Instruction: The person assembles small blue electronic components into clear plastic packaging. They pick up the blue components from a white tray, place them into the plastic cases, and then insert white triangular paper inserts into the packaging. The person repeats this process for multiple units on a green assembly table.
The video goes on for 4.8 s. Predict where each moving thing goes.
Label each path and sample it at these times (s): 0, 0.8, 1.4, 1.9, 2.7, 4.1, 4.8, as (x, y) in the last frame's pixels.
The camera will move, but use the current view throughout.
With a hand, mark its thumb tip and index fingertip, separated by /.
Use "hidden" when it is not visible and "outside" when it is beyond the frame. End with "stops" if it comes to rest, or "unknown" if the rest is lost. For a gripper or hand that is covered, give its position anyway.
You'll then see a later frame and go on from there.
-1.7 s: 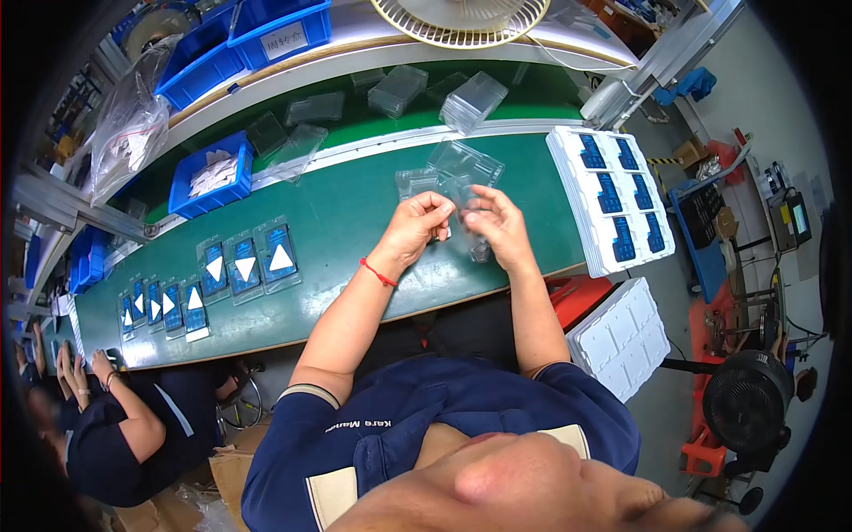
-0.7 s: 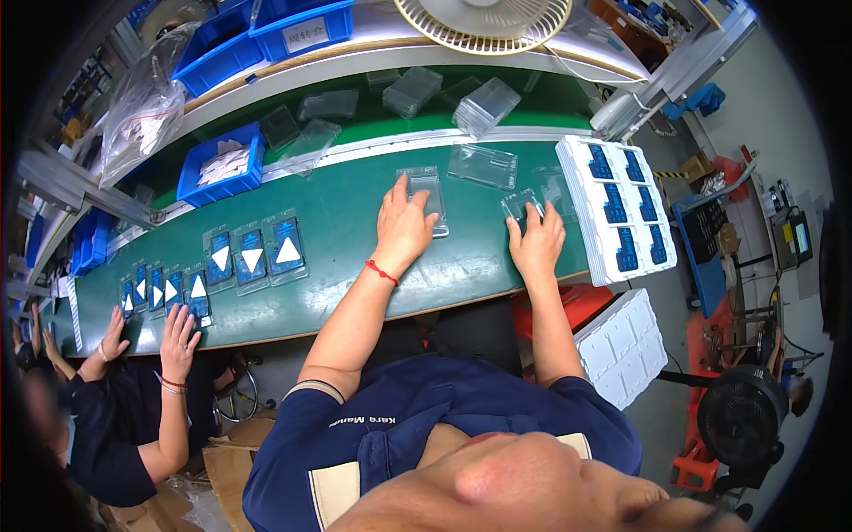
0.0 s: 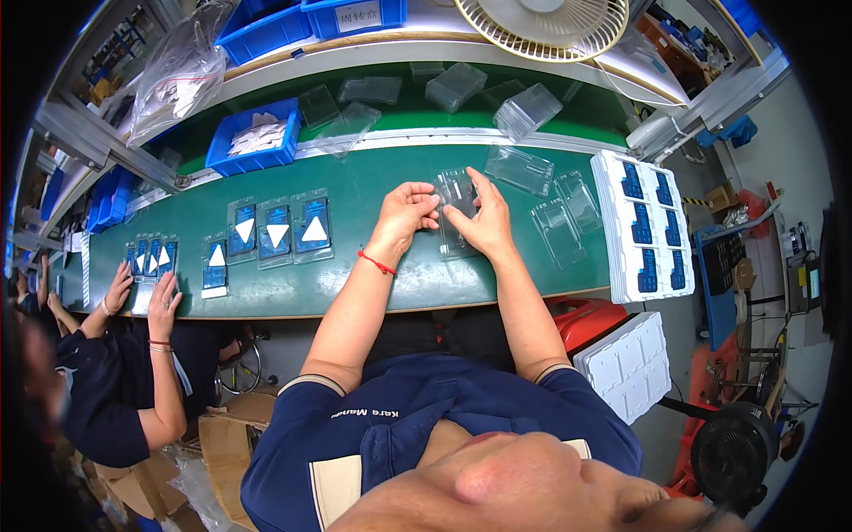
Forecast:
clear plastic tray: (455, 213) (421, 227) (379, 201) (384, 201) (350, 203) (366, 197) (390, 200)
clear plastic tray: (457, 213) (459, 229) (459, 229) (459, 229) (429, 208) (431, 213) (443, 212)
clear plastic tray: (519, 169) (519, 169) (515, 168) (485, 138) (477, 173) (480, 212) (480, 212)
clear plastic tray: (457, 210) (501, 219) (518, 217) stops
clear plastic tray: (559, 234) (559, 234) (559, 234) (559, 234) (559, 234) (553, 219) (546, 214)
left hand: (436, 196)/(431, 187) (414, 183)/(398, 192) (391, 204)/(378, 183) (399, 208)/(380, 184) (407, 219)/(405, 191) (406, 222)/(401, 197) (405, 215)/(399, 186)
right hand: (449, 210)/(472, 171) (476, 217)/(504, 188) (495, 184)/(502, 147) (496, 155)/(487, 123) (492, 156)/(481, 157) (511, 273)/(532, 213) (549, 234)/(578, 210)

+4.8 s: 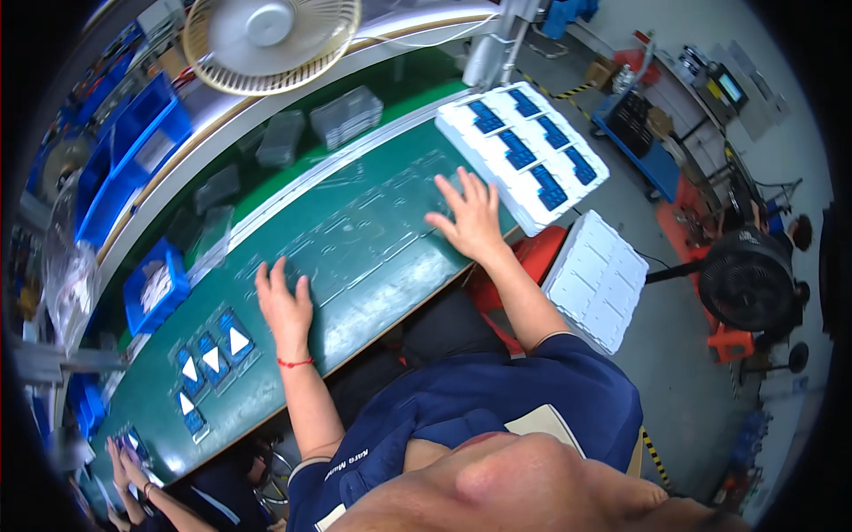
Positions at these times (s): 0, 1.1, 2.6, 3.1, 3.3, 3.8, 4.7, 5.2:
blue L-shaped battery: (547, 188) (544, 186) (546, 124) (508, 137) (506, 133) hidden hidden hidden
blue L-shaped battery: (485, 117) (485, 117) (485, 117) (485, 117) (485, 117) (485, 117) (482, 119) (397, 181)
left hand: (300, 280)/(280, 260) (293, 274)/(278, 262) (281, 275)/(274, 268) (286, 276)/(278, 268) (285, 275)/(278, 268) (282, 277)/(278, 273) (280, 275)/(276, 271) (373, 274)/(343, 231)
right hand: (433, 216)/(446, 177) (530, 178)/(554, 169) (539, 127)/(553, 120) (504, 151)/(519, 136) (504, 148)/(519, 134) (519, 100)/(533, 90) (473, 112)/(484, 99) (401, 161)/(398, 132)

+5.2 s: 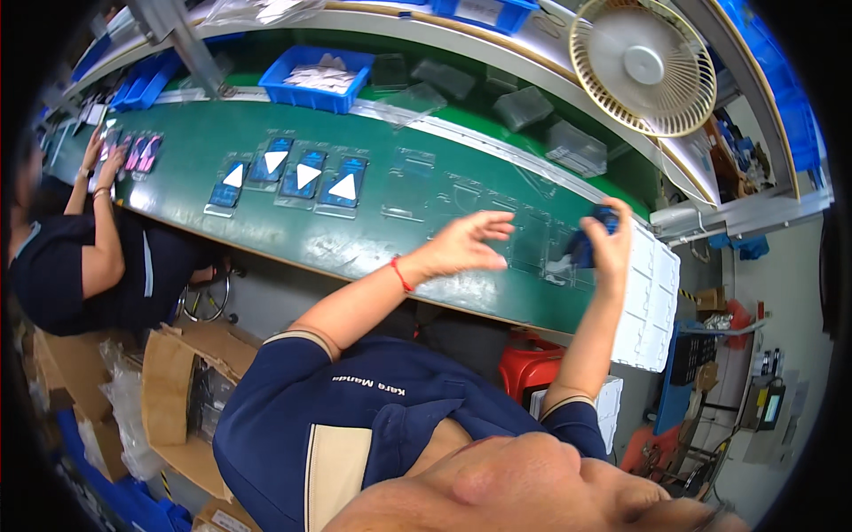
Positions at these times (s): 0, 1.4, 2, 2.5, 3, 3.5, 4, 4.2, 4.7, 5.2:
blue L-shaped battery: hidden (423, 218) (440, 225) (516, 225) (497, 232) stops
blue L-shaped battery: hidden (407, 217) (424, 227) (428, 224) (454, 239) (534, 244) (540, 238) stops
blue L-shaped battery: hidden (403, 218) (416, 228) (412, 228) (426, 234) (433, 237) (533, 253) (559, 264) (539, 255) (521, 248)
blue L-shaped battery: (590, 237) (378, 216) (401, 218) (401, 218) (416, 227) (422, 225) (464, 248) (463, 247) (569, 258) (597, 258)
left hand: (500, 265)/(511, 216) (415, 247)/(417, 221) (433, 255)/(436, 228) (430, 256)/(435, 224) (437, 260)/(443, 232) (434, 252)/(441, 228) (468, 272)/(469, 234) (464, 270)/(465, 231) (533, 268)/(527, 219) (540, 293)/(557, 260)
right hand: (586, 221)/(603, 203) (433, 214)/(434, 210) (454, 221)/(456, 215) (525, 218)/(526, 218) (463, 244)/(474, 231) (539, 244)/(555, 245) (553, 248)/(556, 249) (571, 259)/(583, 260) (555, 252)/(558, 254) (587, 258)/(598, 252)

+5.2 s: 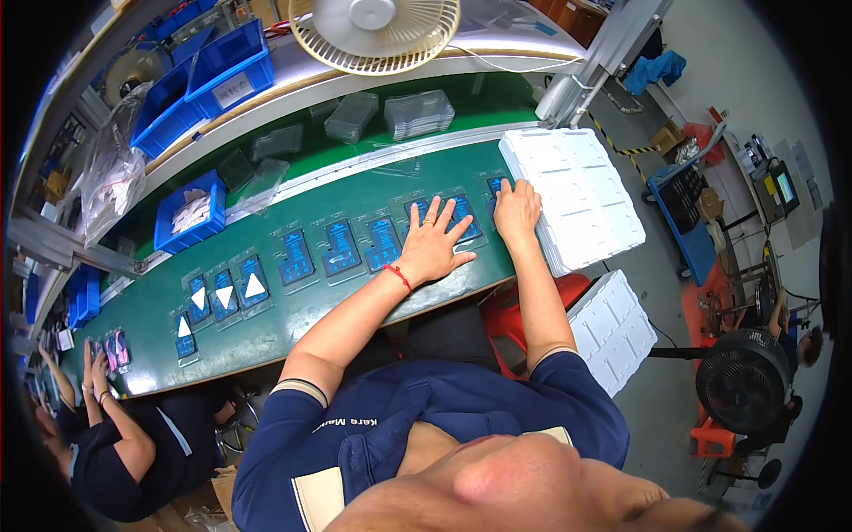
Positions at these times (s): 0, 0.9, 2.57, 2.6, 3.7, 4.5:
blue L-shaped battery: (498, 192) (443, 214) stops
bunch of white paper triangles: hidden hidden (181, 209) (182, 208) (247, 285) (233, 304)
left hand: (473, 257)/(469, 218) (222, 209)/(220, 194) (176, 202)/(170, 203) (177, 203)/(170, 203) (245, 280)/(248, 273) (234, 299)/(234, 292)
right hand: (500, 194)/(506, 182) (456, 213)/(468, 195) (455, 214)/(467, 194) (455, 213)/(467, 194) (271, 253)/(272, 253) (283, 269)/(283, 265)

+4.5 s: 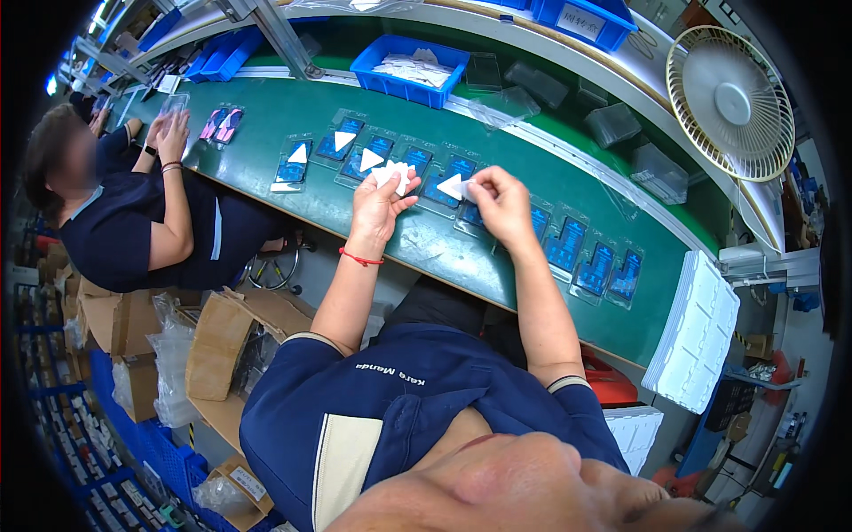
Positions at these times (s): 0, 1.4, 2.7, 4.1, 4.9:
clear plastic tray: (564, 246) (564, 246) (564, 246) (564, 246) (588, 264)
blue L-shaped battery: (566, 245) (566, 245) (566, 245) (566, 245) (588, 262)
clear pack with battery and triangle: (293, 162) (293, 162) (293, 162) (293, 162) (297, 133)
white paper triangle: hidden hidden (599, 255) (590, 276) (584, 266)
bunch of white paper triangles: (391, 176) (474, 209) (484, 223) hidden hidden
left hand: (397, 173)/(400, 166) (484, 210)/(490, 203) (505, 229)/(512, 219) (372, 111)/(345, 89) (343, 145)/(310, 132)
right hand: (470, 189)/(473, 185) (518, 234)/(529, 225) (604, 272)/(608, 262) (583, 308)/(616, 266) (571, 299)/(598, 253)

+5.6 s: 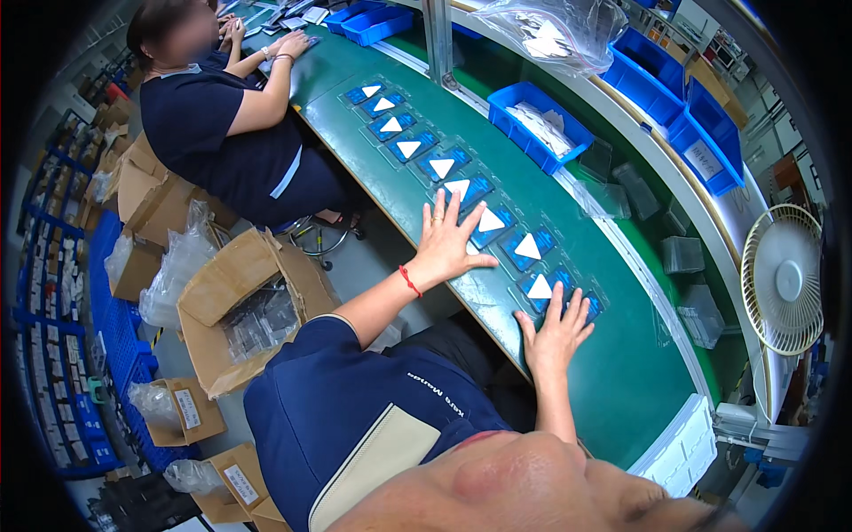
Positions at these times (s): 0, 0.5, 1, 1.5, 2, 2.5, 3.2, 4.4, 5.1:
clear plastic tray: (443, 165) (395, 122) (375, 109) stops
clear plastic tray: (466, 190) (415, 138) (394, 121) stops
clear plastic tray: (489, 223) (440, 160) (414, 141) stops
clear plastic tray: (528, 246) (474, 181) (450, 156) stops
clear plastic tray: (546, 289) (489, 219) (467, 190) stops
clear plastic tray: (580, 307) (525, 238) (505, 213) stops
clear plastic tray: (662, 327) (662, 327) (662, 327) (652, 325) stops
blue L-shaped battery: (445, 165) (396, 122) (376, 109) stops
blue L-shaped battery: (467, 190) (416, 138) (395, 121) stops
blue L-shaped battery: (490, 223) (442, 160) (415, 141) stops
blue L-shaped battery: (530, 246) (475, 181) (452, 156) stops
blue L-shaped battery: (547, 287) (490, 217) (468, 189) stops
blue L-shaped battery: (583, 306) (528, 236) (510, 213) stops
clear pack with battery and triangle: (365, 93) (318, 67) (318, 67) hidden hidden hidden hidden hidden hidden
clear pack with battery and triangle: (383, 104) (335, 74) (335, 74) (335, 74) (335, 74) hidden hidden hidden hidden
clear pack with battery and triangle: (391, 126) (348, 82) (348, 82) (348, 82) (348, 82) (348, 82) (348, 82) hidden hidden
clear pack with battery and triangle: (411, 146) (367, 112) (353, 94) stops
white paper triangle: (442, 168) (392, 123) (373, 110) stops
white paper triangle: (459, 189) (410, 137) (390, 121) stops
white paper triangle: (490, 221) (442, 159) (416, 139) stops
white paper triangle: (527, 247) (471, 181) (449, 157) stops
white paper triangle: (539, 289) (483, 219) (462, 191) stops
left hand: (493, 265)/(480, 204) (458, 192)/(434, 153) (512, 243)/(507, 238) (585, 379)/(602, 371) (584, 371)/(602, 363) stops
right hand: (519, 316)/(563, 285) (468, 249)/(500, 217) (576, 267)/(600, 248) (637, 328)/(653, 317) (647, 339)/(653, 329) (641, 335)/(645, 327) (639, 337)/(643, 330) (640, 337)/(642, 337) (639, 338)/(640, 339)

